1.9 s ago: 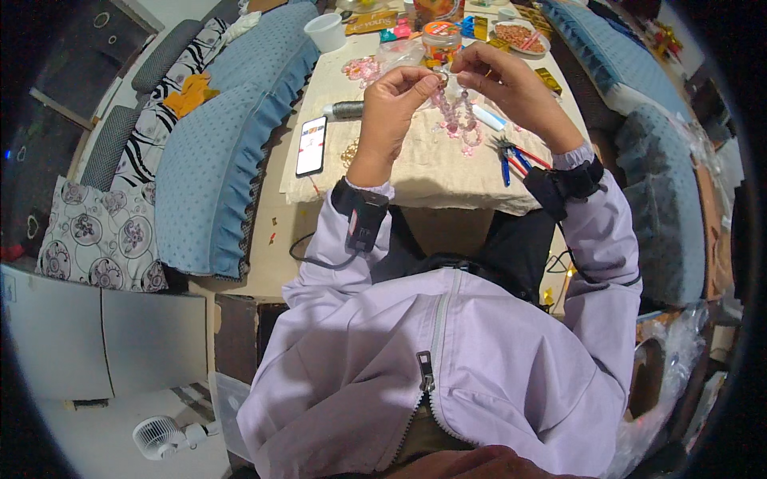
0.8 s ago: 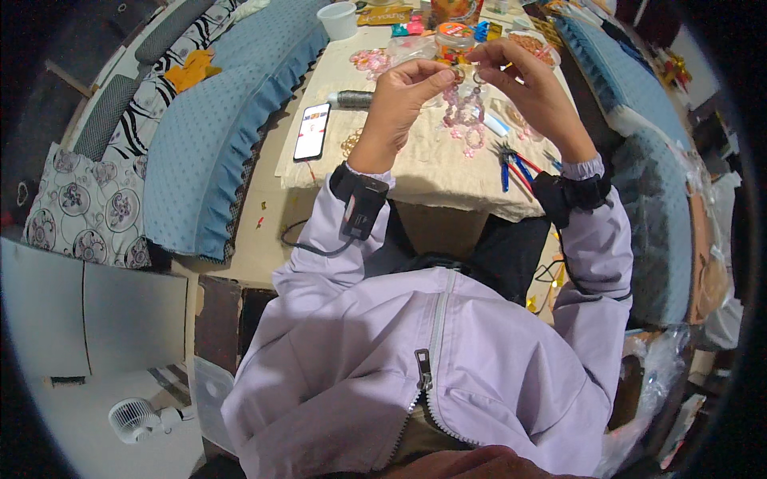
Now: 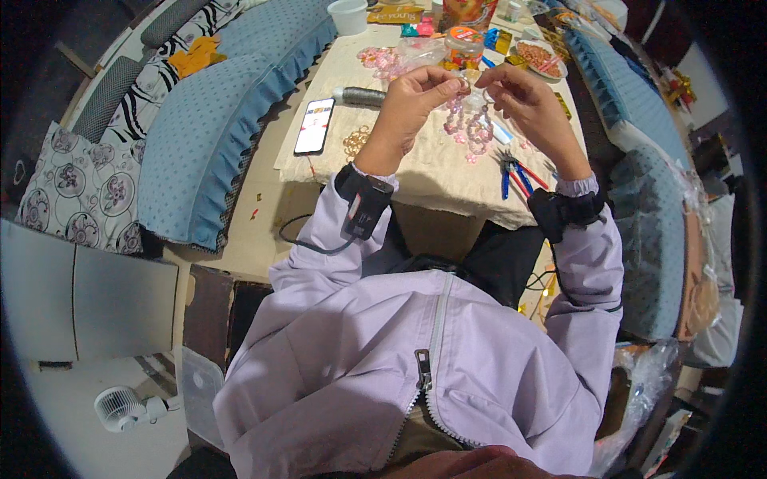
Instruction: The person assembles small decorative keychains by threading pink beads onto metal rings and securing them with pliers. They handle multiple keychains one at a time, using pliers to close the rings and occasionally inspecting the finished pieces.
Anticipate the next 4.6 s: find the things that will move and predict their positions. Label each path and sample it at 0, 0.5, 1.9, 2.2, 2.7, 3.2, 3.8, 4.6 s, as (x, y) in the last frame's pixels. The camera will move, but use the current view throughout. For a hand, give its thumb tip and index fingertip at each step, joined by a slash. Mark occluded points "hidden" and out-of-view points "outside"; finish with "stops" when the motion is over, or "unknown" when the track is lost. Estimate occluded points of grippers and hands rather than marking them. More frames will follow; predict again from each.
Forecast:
pink beaded keychain: (454, 114) (458, 113) (459, 112) (456, 114) (454, 113) (451, 106) (436, 112) (423, 151)
pink beaded keychain: (479, 123) (484, 114) (479, 115) (479, 115) (479, 117) (480, 119) (473, 125) (455, 140)
left hand: (457, 85)/(460, 80) (458, 85)/(461, 81) (459, 87)/(462, 84) (457, 86)/(460, 84) (453, 86)/(455, 84) (451, 83)/(451, 80) (436, 90)/(436, 88) (424, 129)/(425, 132)
right hand: (490, 88)/(484, 86) (496, 87)/(485, 79) (493, 87)/(485, 79) (493, 89)/(484, 81) (493, 92)/(484, 84) (497, 95)/(484, 88) (486, 104)/(474, 95) (451, 129)/(445, 123)

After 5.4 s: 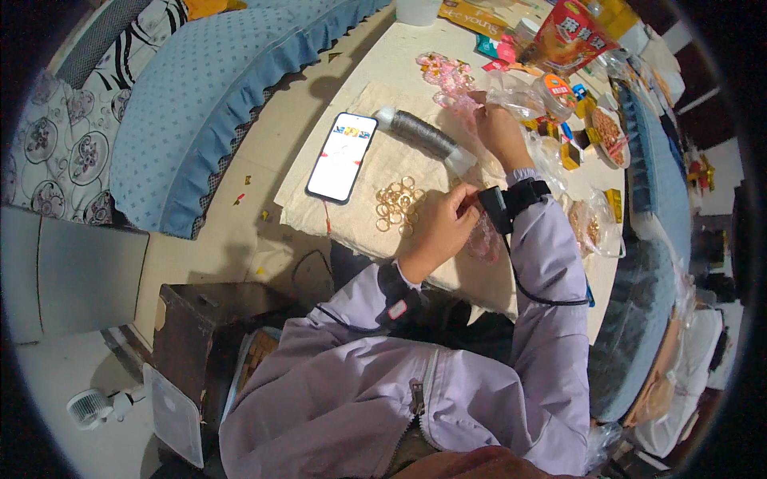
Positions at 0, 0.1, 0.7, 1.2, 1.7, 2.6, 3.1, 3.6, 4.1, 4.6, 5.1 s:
pink beaded keychain: (482, 239) (481, 238) (485, 239) (482, 239) (482, 234) (468, 220) (480, 219) (531, 214) (536, 249) hidden hidden
pink beaded keychain: (471, 120) (466, 114) (466, 110) (525, 113) (602, 205) (638, 254) (647, 256) (652, 270) (619, 272) (588, 275) (576, 280)
left hand: (474, 207)/(474, 198) (473, 206)/(473, 196) (477, 212)/(474, 206) (480, 207)/(476, 201) (481, 204)/(476, 199) (475, 194)/(473, 193) (488, 189)/(487, 186) (542, 189)/(538, 184) (585, 221)/(587, 204) (609, 244)/(603, 229) (600, 231)/(589, 238)
right hand: (472, 113)/(474, 101) (467, 106)/(469, 93) (468, 94)/(461, 89) (536, 91)/(530, 85) (615, 172)/(610, 161) (676, 226)/(670, 212) (683, 237)/(679, 219) (688, 253)/(684, 231) (663, 243)/(660, 228) (639, 241)/(633, 226) (617, 250)/(614, 239)

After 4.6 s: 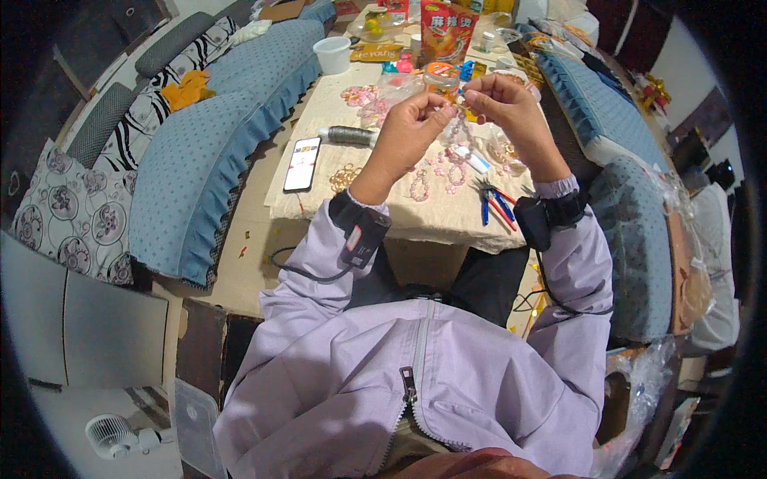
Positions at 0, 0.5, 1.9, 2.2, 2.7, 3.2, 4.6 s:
pink beaded keychain: hidden hidden (418, 142) (412, 148) (402, 158) (414, 162) (411, 143)
pink beaded keychain: (458, 139) (453, 148) (439, 140) (447, 133) (453, 129) stops
left hand: (451, 109)/(451, 109) (439, 107)/(442, 117) (450, 108)/(443, 111) (448, 103)/(443, 104) (426, 103)/(434, 109) (459, 125)/(455, 119) (420, 111)/(434, 107)
right hand: (468, 94)/(466, 92) (461, 110)/(462, 109) (456, 110)/(454, 104) (453, 108)/(454, 104) (461, 100)/(461, 97) stops

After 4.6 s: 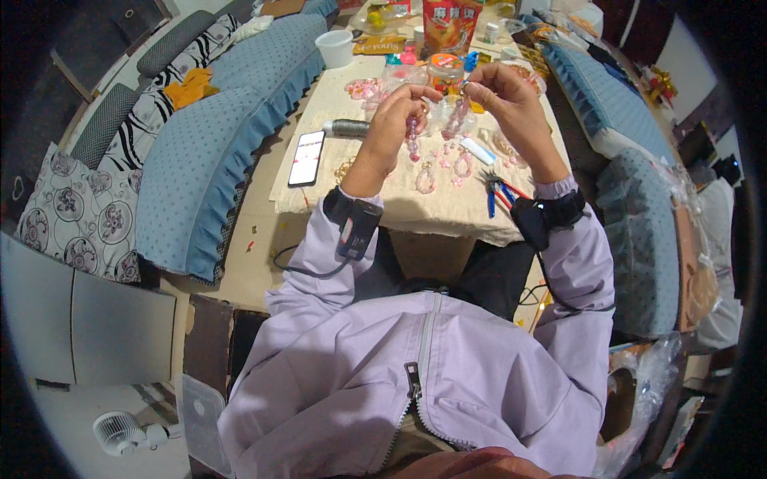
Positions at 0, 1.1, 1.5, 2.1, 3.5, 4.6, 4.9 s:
pink beaded keychain: (415, 135) (439, 121) (443, 116) (440, 114) (453, 115) (447, 124) (442, 129)
left hand: (423, 103)/(438, 98) (441, 86)/(443, 71) (445, 84)/(447, 68) (446, 83)/(451, 68) (454, 82)/(454, 67) (453, 86)/(450, 73) (453, 94)/(451, 82)

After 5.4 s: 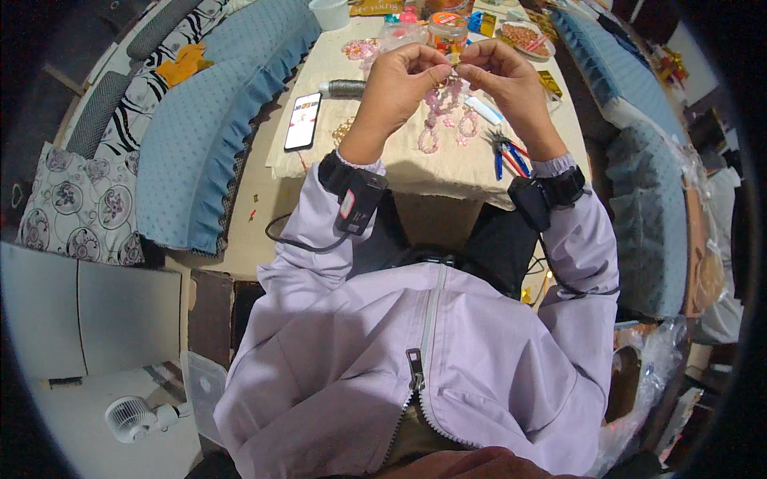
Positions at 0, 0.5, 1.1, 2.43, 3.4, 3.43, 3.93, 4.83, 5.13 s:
pink beaded keychain: (433, 104) (423, 101) (409, 97) (405, 98) (406, 88) (407, 87) (421, 82) (425, 85) (426, 85)
pink beaded keychain: (447, 96) (437, 93) (421, 87) (419, 90) (420, 79) (421, 79) (435, 74) (439, 79) (442, 79)
pink beaded keychain: (467, 125) (467, 125) hidden (470, 124) (469, 84) (470, 80) (472, 62) (484, 67) (483, 78)
left hand: (449, 70)/(446, 66) (432, 70)/(430, 67) (416, 67)/(412, 66) (413, 71)/(411, 69) (415, 59)/(412, 57) (416, 57)/(413, 55) (431, 49)/(428, 47) (438, 49)/(436, 43) (440, 47)/(437, 43)
right hand: (462, 68)/(462, 57) (472, 95)/(474, 91) (439, 126)/(432, 122) (487, 109)/(484, 103) (481, 69)/(483, 79) (482, 63)/(484, 73) (489, 37)/(488, 46) (495, 31)/(491, 34) (500, 34)/(494, 34)

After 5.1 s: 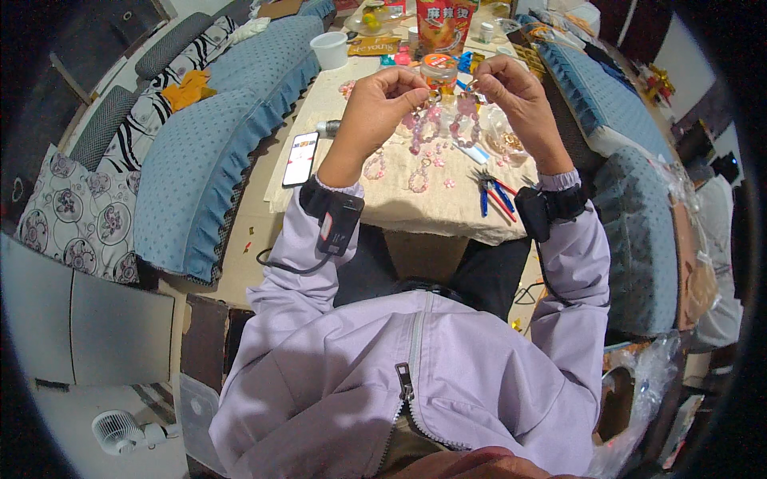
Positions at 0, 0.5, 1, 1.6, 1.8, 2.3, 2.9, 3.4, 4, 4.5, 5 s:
pink beaded keychain: (415, 129) (414, 128) (419, 132) (423, 146) (421, 148) (413, 149) (404, 150) stops
pink beaded keychain: (429, 123) (430, 122) (438, 126) (442, 143) (441, 148) (430, 151) (422, 147) (416, 143) stops
pink beaded keychain: (465, 122) (469, 121) (468, 119) (470, 125) (468, 121) (447, 126) (452, 135) (447, 130) (452, 137) (443, 136) (443, 136)
left hand: (428, 93)/(425, 89) (429, 89)/(426, 84) (432, 90)/(430, 85) (439, 107)/(439, 105) (439, 108)/(438, 103) (430, 109)/(430, 106) (415, 105)/(417, 102) (408, 103)/(410, 100) (418, 107)/(419, 104) (413, 110)/(416, 107) (411, 109)/(414, 106)
right hand: (481, 80)/(477, 80) (491, 77)/(482, 75) (491, 73)/(482, 75) (492, 72)/(483, 78) (491, 74)/(481, 80) (471, 87)/(458, 80) (463, 92)/(455, 90) (463, 91)/(451, 87) (458, 95)/(449, 93) (455, 98)/(442, 92) (453, 107)/(439, 102)

